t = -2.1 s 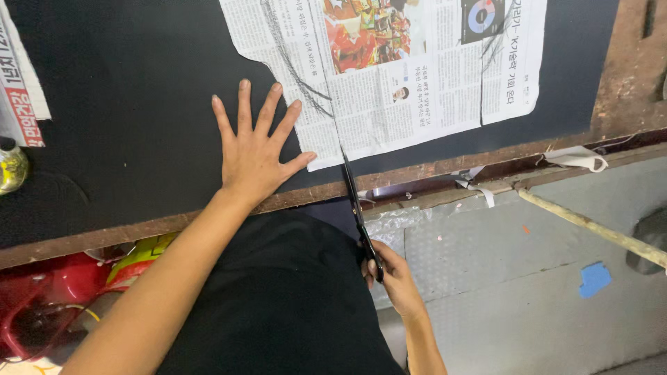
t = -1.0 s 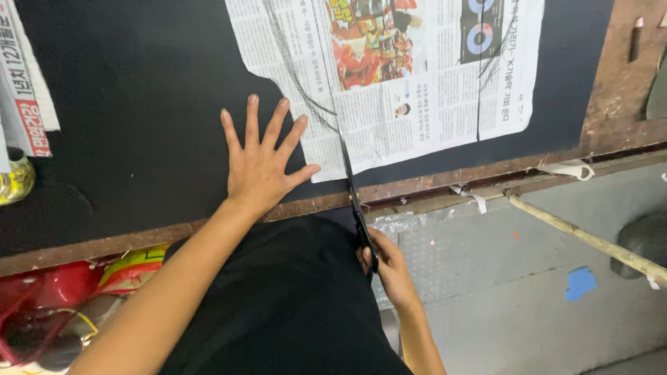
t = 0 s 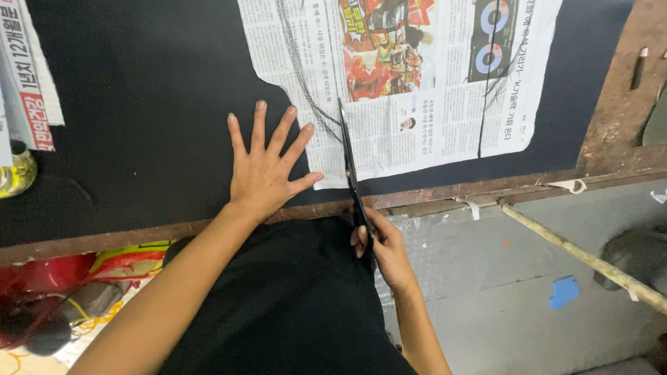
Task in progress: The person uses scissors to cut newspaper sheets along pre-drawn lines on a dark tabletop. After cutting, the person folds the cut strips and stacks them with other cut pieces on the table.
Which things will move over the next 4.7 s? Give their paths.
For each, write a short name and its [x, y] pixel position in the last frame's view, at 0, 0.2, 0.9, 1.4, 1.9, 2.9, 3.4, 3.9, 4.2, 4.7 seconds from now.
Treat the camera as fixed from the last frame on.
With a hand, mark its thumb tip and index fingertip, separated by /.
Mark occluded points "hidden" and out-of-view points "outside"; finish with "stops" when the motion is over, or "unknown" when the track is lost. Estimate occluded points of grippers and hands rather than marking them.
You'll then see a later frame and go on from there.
black tailor's scissors: [352, 179] [350, 179] [349, 155] [345, 134] [340, 103] [329, 36] [321, 0] outside outside outside
right hand: [357, 235]/[353, 216] [358, 227]/[352, 214] [354, 199]/[345, 186] [350, 178]/[343, 166] [349, 153]/[341, 143] [339, 90]/[328, 86] [334, 62]/[327, 56] [327, 22]/[317, 24] outside/[315, 2] outside

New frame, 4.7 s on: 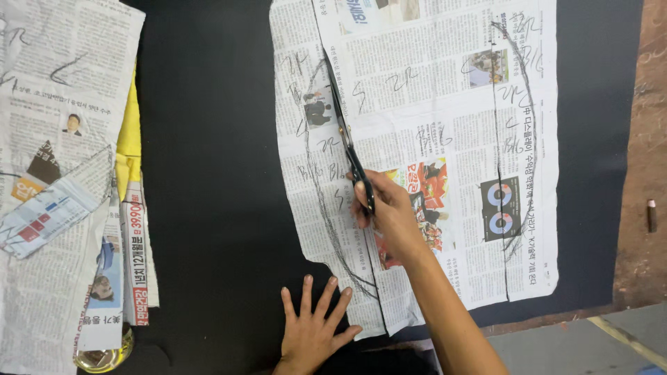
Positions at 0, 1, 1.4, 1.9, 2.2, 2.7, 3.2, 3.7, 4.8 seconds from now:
black tailor's scissors: [346, 135] [333, 89] [331, 76] [388, 157] [447, 271] [595, 277] [661, 266] [610, 299] [562, 313]
newspaper offcut with concave edge: [546, 149] [546, 149] [546, 149] [546, 149] [546, 149] [546, 149] [548, 137] [558, 146] [561, 134]
left hand: [360, 329]/[348, 289] [359, 329]/[347, 291] [359, 331]/[347, 293] [349, 317]/[339, 285] [349, 283]/[334, 252] [503, 262]/[513, 230] [582, 206]/[579, 164] [572, 222]/[581, 166] [397, 163]/[371, 130]
right hand: [358, 187]/[349, 179] [344, 136]/[334, 137] [341, 127]/[332, 124] [399, 213]/[382, 206] [455, 313]/[437, 297] [598, 315]/[570, 298] outside/[644, 297] [625, 357]/[599, 335] [588, 371]/[547, 349]

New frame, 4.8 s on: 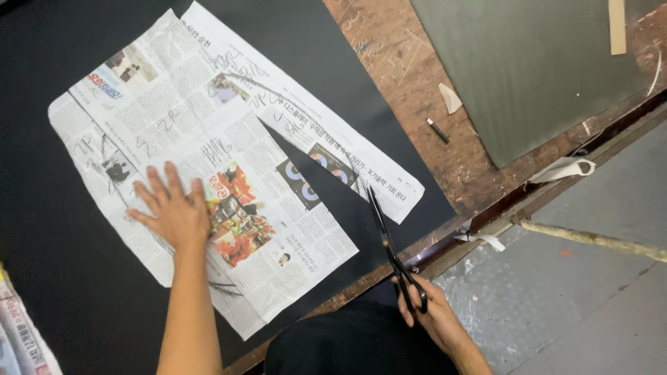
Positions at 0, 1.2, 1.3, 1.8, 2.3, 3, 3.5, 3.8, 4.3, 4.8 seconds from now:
black tailor's scissors: [388, 246] [364, 250] [359, 250] [377, 241] [380, 246] [376, 257] [366, 248] [370, 247] [366, 239] [370, 234]
wide newspaper panel with colorful ad: [204, 160] [204, 160] [204, 160] [204, 160] [204, 158] [186, 172] stops
long notched newspaper strip with drawn arc: [138, 214] [106, 237] [72, 275] [64, 256] [64, 256] [64, 256] [64, 256] [64, 256] [64, 256] hidden
left hand: [199, 184]/[168, 168] [90, 242]/[33, 227] [89, 241]/[42, 230] [275, 189]/[265, 159] [192, 198]/[143, 194] [225, 182]/[207, 162] [343, 172]/[327, 153] [348, 171]/[336, 147] stops
right hand: [413, 286]/[393, 282] [387, 288]/[373, 281] [382, 285]/[369, 279] [394, 281]/[380, 272] [397, 296]/[384, 288] [390, 300]/[375, 290] [383, 293]/[363, 282] [390, 296]/[364, 284] [378, 281]/[364, 269] [382, 276]/[370, 266]

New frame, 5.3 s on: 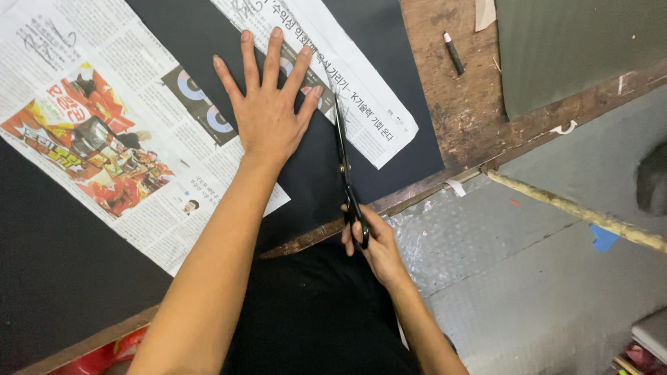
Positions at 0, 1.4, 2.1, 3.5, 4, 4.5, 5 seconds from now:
black tailor's scissors: [345, 172] [359, 138] [360, 116] [343, 72] [333, 52] [322, 30] [316, 18]
curved newspaper pattern piece: [263, 21] [260, 10] [265, 6] [258, 6] outside stops
newspaper offcut with concave edge: [328, 31] outside outside outside outside stops
left hand: [318, 88]/[309, 50] [317, 86]/[286, 42] [318, 87]/[287, 43] [318, 85]/[282, 43] [318, 88]/[286, 49] stops
right hand: [353, 223]/[344, 207] [378, 184]/[367, 173] [382, 161]/[372, 152] [371, 112]/[361, 108] [368, 99]/[361, 93] [360, 74]/[350, 72] [354, 55]/[343, 54]

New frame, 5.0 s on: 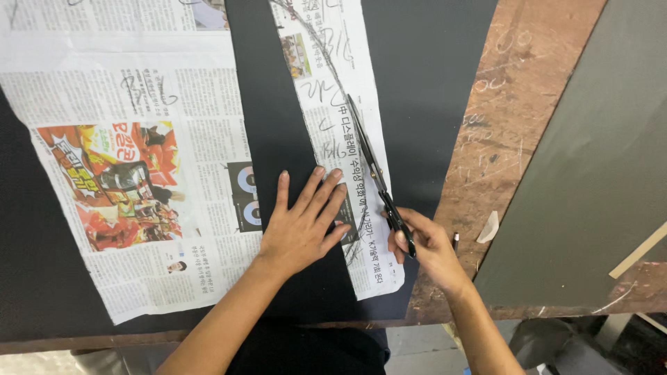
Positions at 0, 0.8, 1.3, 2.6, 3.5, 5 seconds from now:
black tailor's scissors: [377, 177] [380, 167] [378, 206] [304, 324] [270, 370] outside
curved newspaper pattern piece: [342, 156] [342, 156] [334, 151] [192, 354] outside outside
newspaper offcut with concave edge: [376, 146] [376, 146] [382, 133] [300, 352] hidden hidden
left hand: [348, 226]/[340, 185] [334, 163]/[303, 118] [344, 69]/[326, 15] outside/[213, 291] unknown
right hand: [393, 230]/[382, 211] [396, 225]/[384, 207] [390, 266]/[374, 242] outside/[309, 353] outside outside

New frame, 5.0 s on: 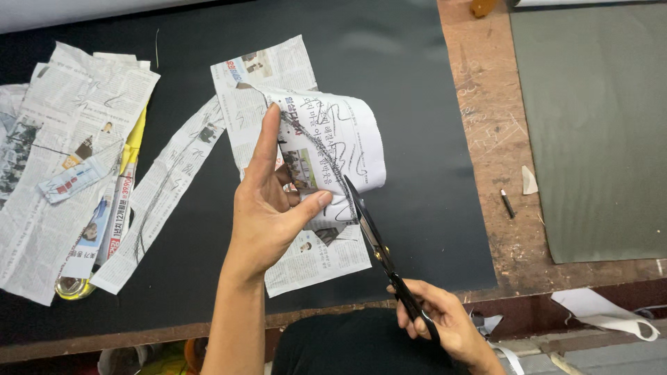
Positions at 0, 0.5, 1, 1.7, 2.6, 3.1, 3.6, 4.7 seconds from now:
black tailor's scissors: [381, 255] [383, 251] [386, 244] [389, 249] [393, 247] [440, 203] [427, 205] [403, 208]
curved newspaper pattern piece: [328, 203] [336, 208] [341, 212] [345, 226] [348, 235] [309, 206] [288, 210] [287, 243]
newspaper offcut with concave edge: [367, 156] [376, 153] [384, 148] [394, 155] [408, 171] [398, 158] [366, 188] [366, 188]
left hand: [330, 198]/[279, 107] [340, 208]/[298, 116] [345, 217]/[313, 127] [347, 237]/[335, 155] [346, 252]/[341, 156] [312, 204]/[270, 140] [284, 208]/[243, 155] [215, 310]/[202, 277]
right hand: [409, 318]/[391, 285] [409, 314]/[395, 282] [419, 311]/[399, 277] [421, 316]/[403, 283] [428, 308]/[407, 277] [440, 246]/[446, 232] [428, 246]/[443, 228] [333, 179]/[330, 180]

